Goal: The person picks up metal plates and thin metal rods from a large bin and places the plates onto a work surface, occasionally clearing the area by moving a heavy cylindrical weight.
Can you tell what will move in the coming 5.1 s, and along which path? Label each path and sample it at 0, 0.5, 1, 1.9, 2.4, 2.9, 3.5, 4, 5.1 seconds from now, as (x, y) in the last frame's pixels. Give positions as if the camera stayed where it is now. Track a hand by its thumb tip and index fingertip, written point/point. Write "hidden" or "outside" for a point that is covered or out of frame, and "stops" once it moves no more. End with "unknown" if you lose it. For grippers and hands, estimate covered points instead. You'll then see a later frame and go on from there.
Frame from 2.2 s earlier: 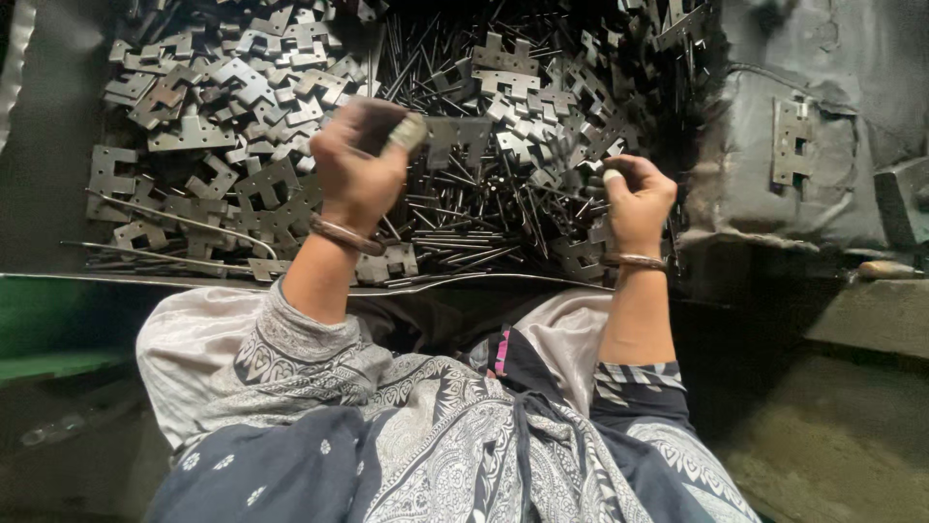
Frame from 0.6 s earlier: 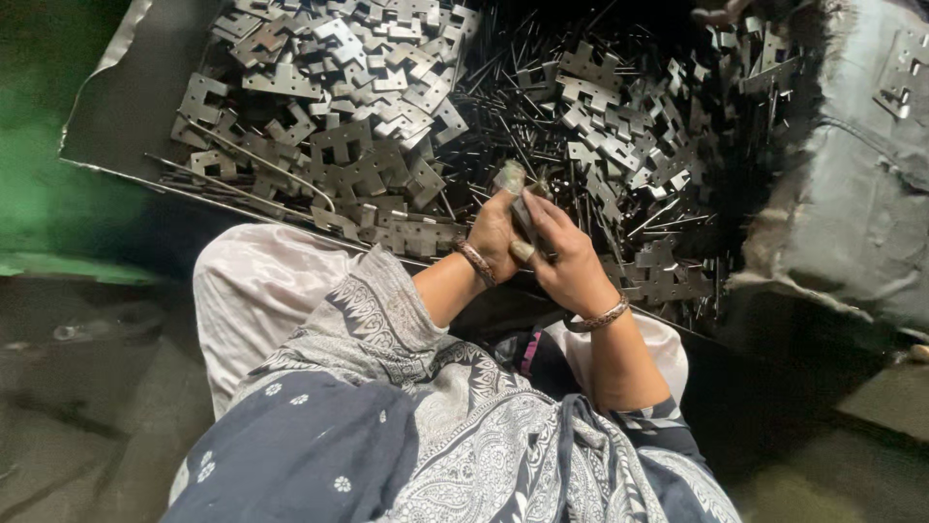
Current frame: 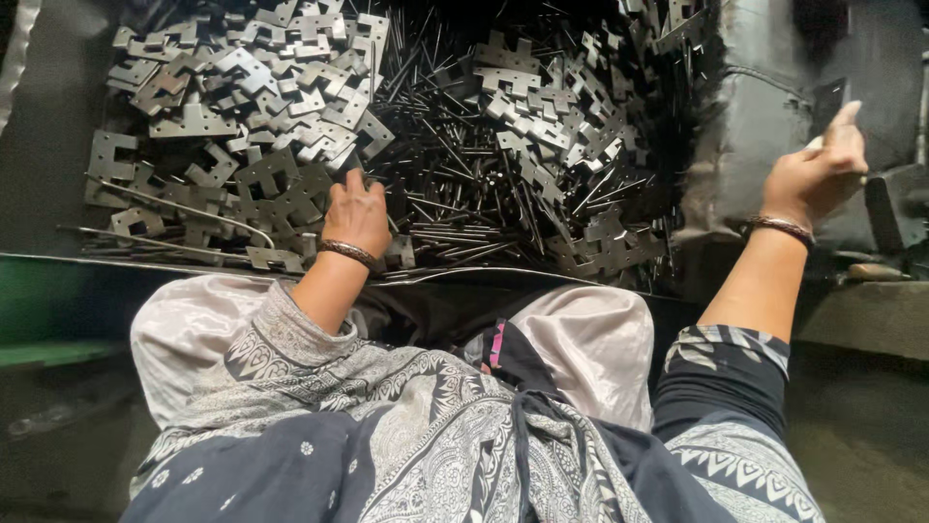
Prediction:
notched metal hinge plate: (827, 110) (782, 155) (782, 155) hidden hidden hidden hidden hidden hidden
notched metal hinge plate: (832, 110) (795, 156) (795, 156) hidden hidden hidden hidden hidden hidden
notched metal hinge plate: hidden hidden (342, 121) (467, 173) (490, 218) (825, 82) (776, 142) hidden hidden
notched metal hinge plate: hidden (534, 176) (552, 179) (623, 182) (500, 219) (831, 81) (786, 141) hidden hidden
notched metal hinge plate: hidden hidden hidden hidden hidden hidden (392, 149) (349, 133) (454, 216)
notched metal hinge plate: hidden hidden hidden hidden hidden hidden (554, 208) (572, 202) (464, 217)
left hand: (375, 217)/(376, 196) (353, 194)/(353, 182) (384, 139)/(364, 67) (451, 165)/(457, 159) (502, 173)/(514, 175) (328, 176)/(321, 152) (360, 146)/(377, 105) (359, 142)/(358, 83) (448, 173)/(481, 176)
right hand: (812, 149)/(842, 107) (526, 191)/(532, 165) (541, 203)/(552, 163) (640, 170)/(636, 167) (506, 226)/(507, 181) (812, 134)/(849, 87) (560, 215)/(560, 192) (588, 195)/(594, 177) (477, 237)/(475, 183)

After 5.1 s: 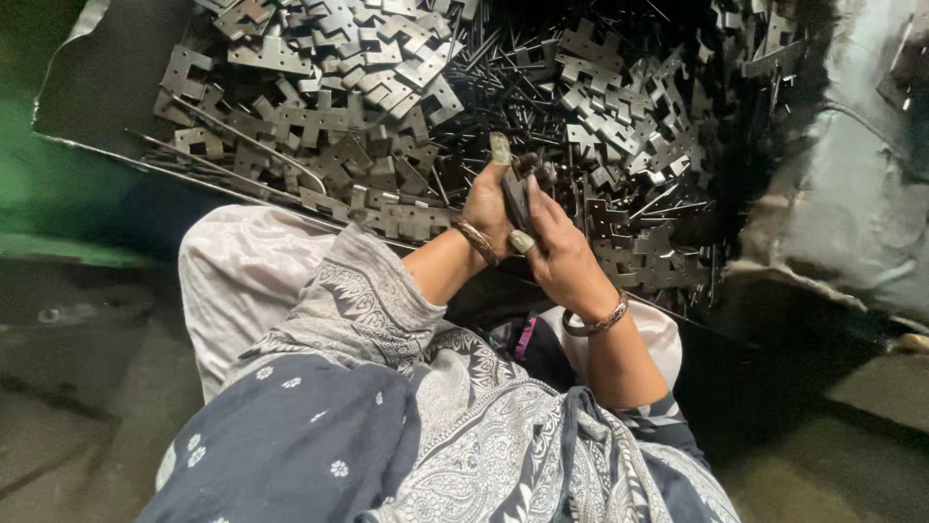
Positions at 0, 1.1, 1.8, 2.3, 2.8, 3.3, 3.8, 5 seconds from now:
notched metal hinge plate: (512, 198) (858, 188) hidden hidden hidden hidden hidden hidden
notched metal hinge plate: (523, 200) (870, 193) hidden hidden hidden hidden hidden hidden
notched metal hinge plate: hidden hidden (415, 66) (445, 106) (465, 134) (517, 192) (517, 195) (840, 180)
notched metal hinge plate: hidden (603, 216) (669, 210) (659, 211) (661, 201) (587, 170) (566, 187) (850, 183)
left hand: (514, 153)/(545, 163) (476, 183)/(492, 167) (443, 94)/(436, 31) (484, 195)/(492, 189) (489, 120)/(504, 104) (507, 152)/(542, 148) (509, 166)/(540, 155) (404, 213)/(406, 194)
right hand: (533, 223)/(547, 167) (612, 213)/(613, 198) (670, 194)/(673, 171) (660, 200)/(661, 185) (661, 196)/(667, 182) (579, 179)/(604, 136) (563, 184)/(564, 160) (690, 171)/(716, 144)

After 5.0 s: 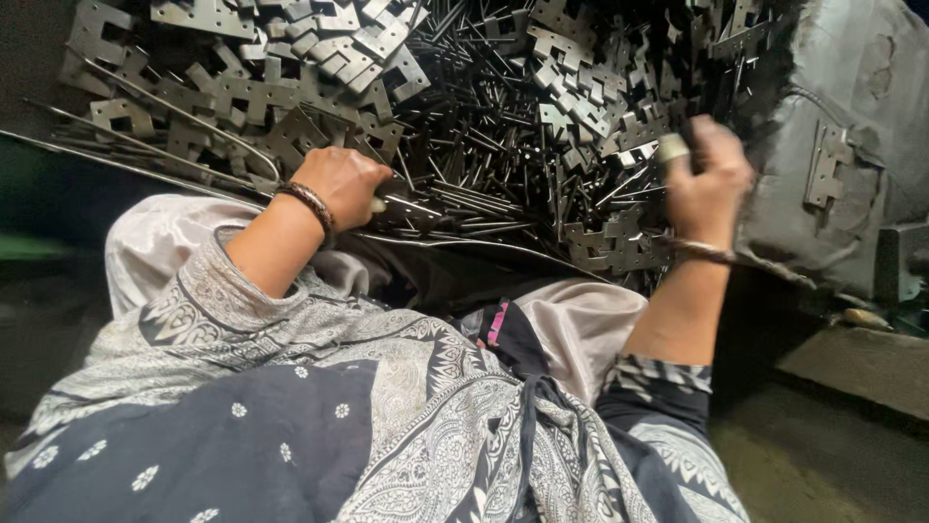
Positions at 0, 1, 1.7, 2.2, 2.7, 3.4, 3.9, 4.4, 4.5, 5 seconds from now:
notched metal hinge plate: (406, 212) (427, 116) (534, 148) (476, 160) (805, 104) (854, 159) (854, 159) hidden hidden hidden
notched metal hinge plate: hidden (651, 149) (656, 134) (553, 142) (815, 105) (866, 163) (866, 163) hidden hidden hidden
notched metal hinge plate: hidden hidden hidden hidden hidden (484, 80) (533, 134) (470, 164) (487, 192) (672, 180)
notched metal hinge plate: hidden hidden hidden hidden hidden (571, 145) (647, 138) (485, 167) (496, 192) (683, 181)
left hand: (380, 204)/(381, 183) (415, 110)/(417, 93) (532, 151)/(530, 144) (469, 127)/(499, 122) (436, 169)/(427, 116) (482, 88)/(495, 76) (498, 149)/(505, 138) (458, 127)/(493, 125) (483, 131)/(505, 137) (368, 158)/(386, 133)
right hand: (675, 154)/(700, 127) (661, 150)/(674, 148) (657, 164)/(677, 153) (556, 181)/(569, 142) (806, 141)/(834, 119) (561, 162)/(574, 143) (638, 170)/(644, 140) (514, 196)/(515, 146) (500, 202)/(498, 154) (874, 153)/outside

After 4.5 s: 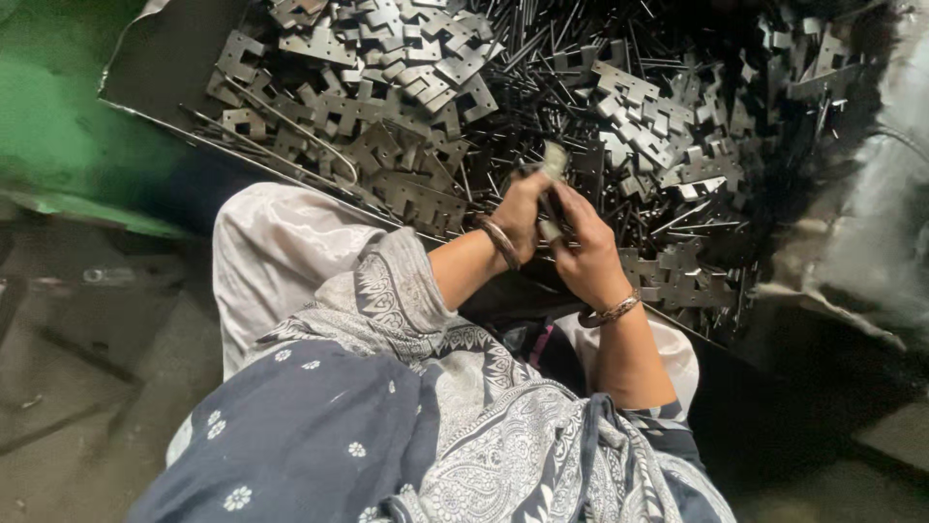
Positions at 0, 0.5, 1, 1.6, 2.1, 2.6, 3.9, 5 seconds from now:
notched metal hinge plate: (549, 212) (728, 218) (928, 225) (928, 225) (928, 225) (928, 225) hidden hidden
notched metal hinge plate: (557, 212) (740, 220) outside outside outside outside hidden hidden
notched metal hinge plate: hidden hidden (509, 138) (541, 205) (551, 197) (518, 132) (925, 223) (925, 223)
notched metal hinge plate: hidden hidden hidden (701, 172) (700, 193) (699, 221) outside outside
notched metal hinge plate: hidden hidden hidden hidden hidden hidden (494, 165) (568, 173)
left hand: (541, 162)/(561, 170) (431, 177)/(450, 157) (508, 135)/(508, 111) (534, 213)/(523, 197) (534, 215)/(532, 200) (535, 151)/(540, 149) (494, 178)/(495, 163) (574, 184)/(582, 177)
right hand: (551, 228)/(555, 183) outside (647, 207)/(633, 179) (704, 179)/(711, 168) (696, 213)/(720, 199) (718, 208)/(716, 208) (726, 177)/(741, 154) (694, 214)/(719, 206)

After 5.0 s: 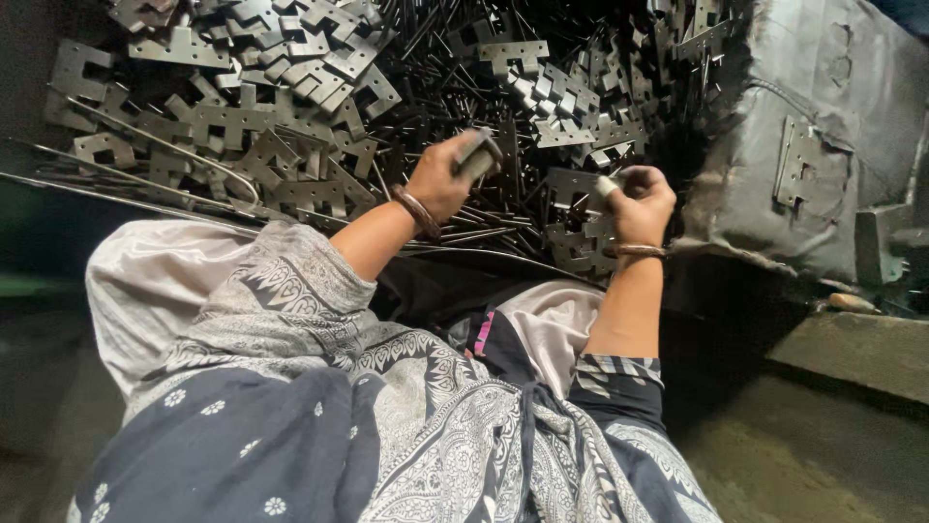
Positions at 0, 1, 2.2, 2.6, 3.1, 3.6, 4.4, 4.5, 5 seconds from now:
notched metal hinge plate: (476, 153) (808, 126) (791, 170) (791, 170) hidden hidden hidden hidden hidden
notched metal hinge plate: (578, 189) (815, 126) (801, 172) (801, 172) hidden hidden hidden hidden hidden
notched metal hinge plate: hidden hidden (475, 194) (467, 167) (463, 179) (681, 138) (789, 177) hidden hidden
notched metal hinge plate: hidden hidden (596, 184) (595, 186) (475, 179) (687, 138) (799, 179) hidden hidden
notched metal hinge plate: hidden hidden hidden hidden hidden hidden (364, 63) (332, 66) (435, 146)
notched metal hinge plate: hidden hidden hidden hidden hidden hidden (502, 146) (502, 146) (598, 153)
left hand: (486, 162)/(493, 153) (350, 137)/(340, 97) (471, 191)/(476, 181) (456, 170)/(456, 168) (466, 144)/(495, 143) (370, 176)/(377, 141) (375, 101)/(376, 9) (361, 102)/(367, 5) (416, 141)/(418, 138)
right hand: (604, 176)/(626, 166) (802, 163)/(835, 130) (592, 184)/(596, 170) (611, 184)/(621, 172) (514, 210)/(518, 166) (693, 159)/(693, 131) (525, 165)/(486, 148) (526, 175)/(496, 158) (597, 168)/(599, 157)

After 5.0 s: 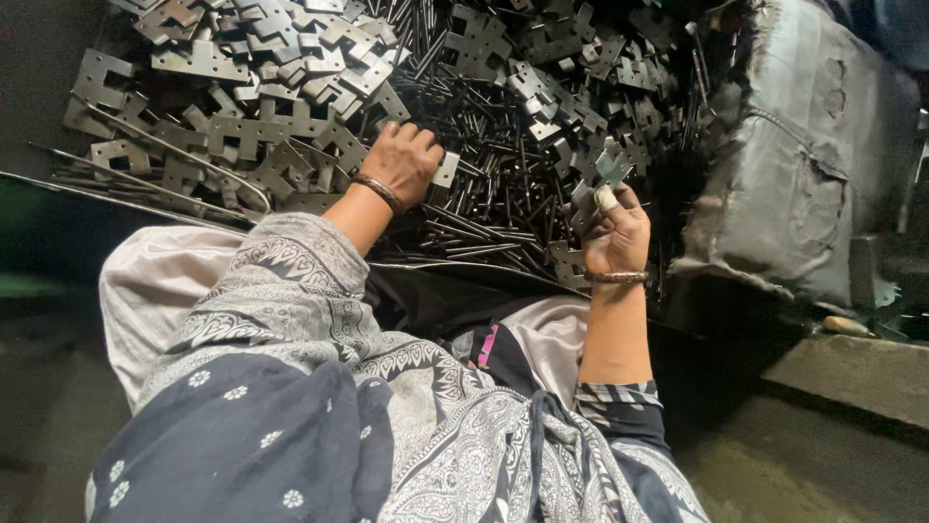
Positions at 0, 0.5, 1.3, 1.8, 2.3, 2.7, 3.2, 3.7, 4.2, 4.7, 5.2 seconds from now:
notched metal hinge plate: (444, 169) (443, 204) (788, 167) (777, 208) hidden hidden hidden hidden hidden hidden hidden
notched metal hinge plate: (602, 180) (509, 199) (793, 167) (786, 211) hidden hidden hidden hidden hidden hidden hidden
notched metal hinge plate: hidden hidden hidden hidden (313, 90) (433, 149) (353, 122) (479, 189) (845, 177) (791, 198) (791, 198)
notched metal hinge plate: hidden hidden hidden (567, 167) (575, 170) (553, 192) (576, 183) (491, 188) (852, 178) (800, 201) (800, 201)
notched metal hinge plate: hidden hidden hidden hidden hidden hidden hidden hidden (367, 219) (416, 151) (504, 237)
notched metal hinge plate: hidden hidden hidden hidden hidden hidden hidden hidden (580, 261) (565, 258) (648, 186)
left hand: (426, 163)/(428, 160) (447, 175)/(465, 170) (355, 178)/(354, 167) (326, 137)/(330, 116) (336, 108)/(358, 60) (418, 170)/(411, 151) (383, 108)/(386, 110) (474, 189)/(477, 168) (342, 218)/(336, 188) (396, 125)/(405, 123) (488, 233)/(501, 219)
right hand: (601, 194)/(603, 184) (508, 217)/(519, 176) (779, 196)/(796, 165) (574, 182)/(570, 164) (603, 162)/(602, 157) (568, 198)/(577, 177) (591, 183)/(593, 164) (508, 212)/(512, 168) (831, 194)/(880, 163) (574, 259)/(580, 237) (674, 176)/(666, 150)

